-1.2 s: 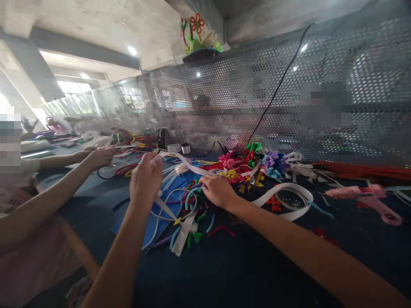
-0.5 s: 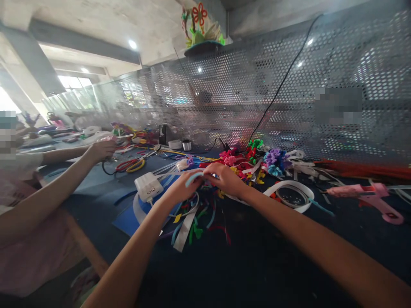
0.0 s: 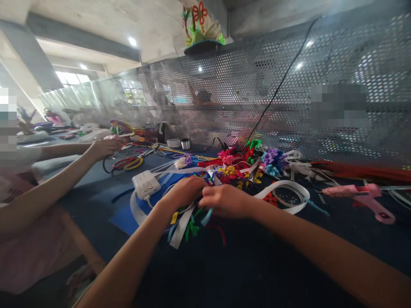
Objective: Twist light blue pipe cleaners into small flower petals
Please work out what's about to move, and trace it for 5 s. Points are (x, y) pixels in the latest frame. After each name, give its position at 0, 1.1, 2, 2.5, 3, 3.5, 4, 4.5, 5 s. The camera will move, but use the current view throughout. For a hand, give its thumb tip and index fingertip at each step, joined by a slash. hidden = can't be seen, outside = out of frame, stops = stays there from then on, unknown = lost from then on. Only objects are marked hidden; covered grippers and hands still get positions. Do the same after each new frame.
light blue pipe cleaner: hidden hidden hidden hidden (232, 170) (364, 231) (390, 239) (361, 224) (369, 217)
light blue pipe cleaner: (207, 216) (277, 149) (184, 199) (214, 154) (268, 155) outside outside hidden hidden
left hand: (205, 192)/(209, 191) (198, 175)/(202, 176) (176, 202)/(174, 201) (182, 184)/(179, 187) unknown
right hand: (207, 205)/(205, 207) (260, 153)/(269, 157) (188, 208)/(186, 203) (202, 158)/(210, 166) (247, 161)/(260, 169) (382, 259)/(386, 261) outside (404, 232)/(389, 233) outside/(386, 228)

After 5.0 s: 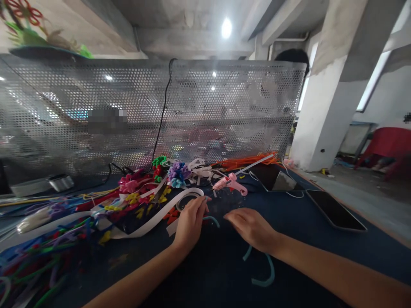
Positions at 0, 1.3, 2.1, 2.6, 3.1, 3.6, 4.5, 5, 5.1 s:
light blue pipe cleaner: (213, 219) (227, 219) (239, 256) (239, 257) (228, 243) (228, 232) stops
thin metal wire: hidden (256, 202) (253, 201) (254, 197) (267, 205) (283, 233) (266, 259) (275, 226) (266, 215)
left hand: (207, 203)/(212, 205) (225, 221)/(226, 219) (227, 235)/(230, 235) (225, 231)/(227, 233) (225, 236)/(226, 240) (223, 237)/(227, 238) (230, 235)/(228, 234) (228, 232)/(228, 231) (228, 232)/(229, 232)
right hand: (232, 221)/(224, 221) (228, 219)/(225, 220) (227, 220)/(232, 228) (226, 225)/(231, 232) (231, 232)/(230, 240) (234, 235)/(232, 239) (236, 236)/(228, 240) (232, 231)/(231, 238) (231, 230)/(232, 239)

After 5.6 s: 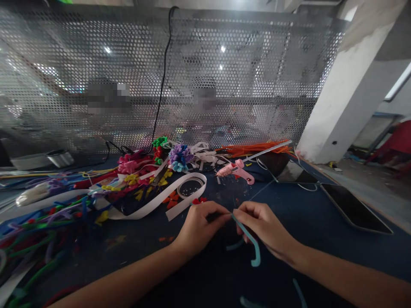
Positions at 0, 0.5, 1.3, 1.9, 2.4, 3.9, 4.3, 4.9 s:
light blue pipe cleaner: (247, 234) (241, 221) (236, 200) (234, 216) (235, 230) (244, 203) (240, 204) (239, 204)
thin metal wire: (260, 191) (264, 186) (280, 213) (280, 209) (277, 212) hidden hidden hidden
left hand: (230, 216)/(230, 219) (231, 215)/(230, 218) (234, 216)/(228, 222) (240, 225)/(233, 230) (237, 223)/(232, 229) (232, 219)/(235, 221) (232, 220)/(236, 218) (232, 220)/(236, 217)
right hand: (234, 212)/(238, 226) (240, 223)/(235, 224) (241, 218)/(230, 211) (242, 218)/(236, 221) (242, 227)/(234, 223) (237, 213)/(240, 218) (236, 216)/(238, 220) (235, 214)/(237, 216)

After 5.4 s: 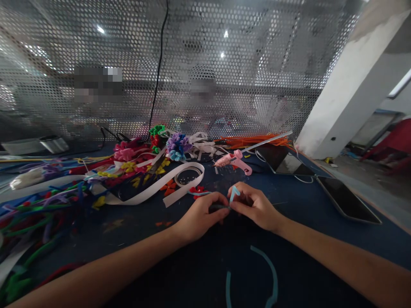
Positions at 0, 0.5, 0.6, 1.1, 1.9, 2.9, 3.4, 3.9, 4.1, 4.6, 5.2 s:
light blue pipe cleaner: (233, 193) (233, 213) (232, 205) (228, 223) (229, 192) (217, 205) (222, 188) (221, 194) (219, 197) (233, 220) (242, 193)
thin metal wire: hidden (272, 205) (272, 204) (272, 203) (274, 207) (273, 203) (272, 205) (271, 202) (268, 198) (270, 199) (275, 195)
left hand: (230, 211)/(230, 209) (227, 211)/(226, 210) (226, 212)/(226, 207) (228, 213)/(225, 208) (225, 210)/(227, 210) (226, 214)/(229, 215) (226, 204)/(224, 211) (222, 207)/(224, 211) (224, 215)/(227, 219) stops
right hand: (230, 205)/(233, 204) (230, 214)/(229, 213) (231, 213)/(229, 215) (232, 217)/(229, 219) (232, 208)/(232, 211) (234, 212)/(231, 217) (233, 206)/(224, 200) (233, 208)/(225, 206) (235, 208)/(226, 212) (230, 219)/(233, 214) (230, 207)/(240, 207)

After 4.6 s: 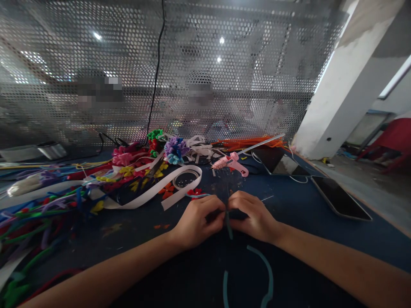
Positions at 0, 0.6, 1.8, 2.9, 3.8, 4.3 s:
light blue pipe cleaner: (228, 221) (237, 194) (226, 207) (227, 215) (232, 223) (224, 221)
left hand: (221, 215)/(224, 218) (222, 214)/(224, 218) (223, 208)/(223, 213) (222, 204)/(219, 209) (221, 210)/(220, 214) (226, 218)/(225, 223)
right hand: (226, 220)/(228, 214) (225, 208)/(235, 207) (236, 207)/(223, 210) (228, 206)/(220, 205) (227, 215)/(222, 214) (226, 222)/(228, 223)

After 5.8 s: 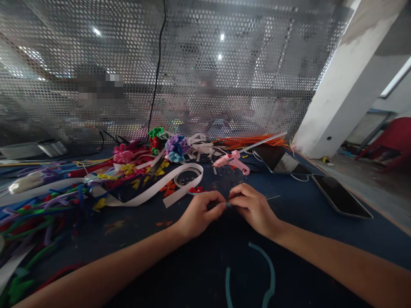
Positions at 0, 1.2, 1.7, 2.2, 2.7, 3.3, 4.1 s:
light blue pipe cleaner: (228, 204) (234, 194) (227, 201) (228, 205) (236, 197) (231, 193) (238, 203)
right hand: (236, 202)/(227, 210) (235, 196)/(230, 203) (230, 203)/(221, 202) (230, 209)/(225, 210) (230, 205)/(235, 217) (229, 201)/(229, 205) (229, 206)/(225, 209)

